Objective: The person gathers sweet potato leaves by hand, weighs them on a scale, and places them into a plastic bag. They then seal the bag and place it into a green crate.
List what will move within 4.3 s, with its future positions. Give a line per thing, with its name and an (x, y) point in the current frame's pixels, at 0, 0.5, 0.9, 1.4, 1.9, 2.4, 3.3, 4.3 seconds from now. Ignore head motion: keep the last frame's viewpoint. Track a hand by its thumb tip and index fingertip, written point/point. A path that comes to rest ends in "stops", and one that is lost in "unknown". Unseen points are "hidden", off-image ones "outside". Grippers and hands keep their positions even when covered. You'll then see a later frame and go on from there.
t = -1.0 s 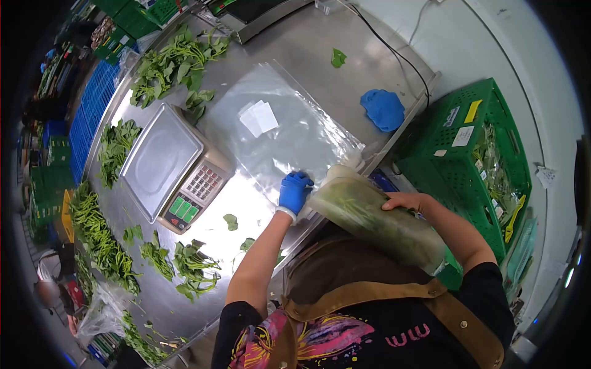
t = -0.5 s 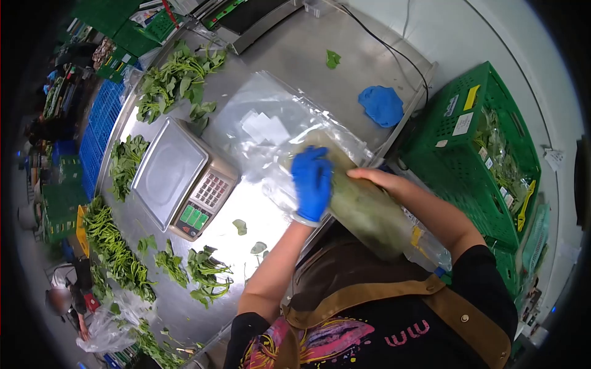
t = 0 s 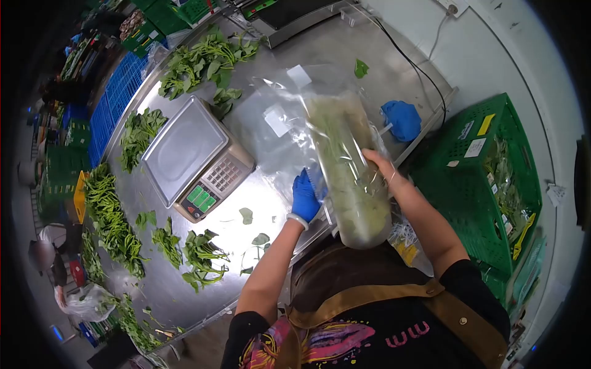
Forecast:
bunch of sweet potato leaves: (346, 166) (342, 166) (310, 182) (287, 206) (303, 197) (278, 232) (311, 217) (314, 227)
translucent beige plastic sheet: (348, 169) (344, 170) (319, 189) (322, 203) (328, 182) (330, 48) (332, 67) (332, 67)
clear plastic bag: (319, 143) (331, 151) (316, 201) (299, 222) (300, 215) (292, 243) (332, 236) (336, 242)
left hand: (321, 186)/(316, 167) (328, 190)/(344, 186) (279, 228)/(301, 229) (236, 241)/(266, 248) (262, 241)/(278, 246) (252, 250)/(274, 262) (325, 282)/(334, 277) (327, 293)/(337, 287)
right hand: (365, 150)/(355, 156) (358, 152)/(354, 142) (362, 226)/(351, 210) (375, 179)/(389, 185) (293, 277)/(301, 267) (355, 177)/(335, 150) (387, 241)/(381, 239) (344, 301)/(345, 298)

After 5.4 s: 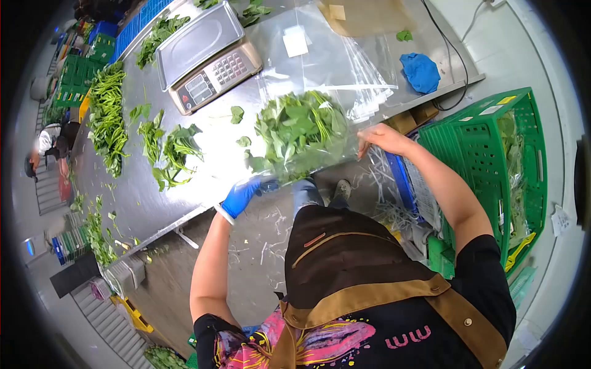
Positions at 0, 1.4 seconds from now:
bunch of sweet potato leaves: (300, 132) (295, 115)
clear plastic bag: (303, 137) (299, 115)
left hand: (261, 180)/(270, 179) (262, 125)/(265, 97)
right hand: (361, 137)/(362, 149) (337, 107)/(333, 97)

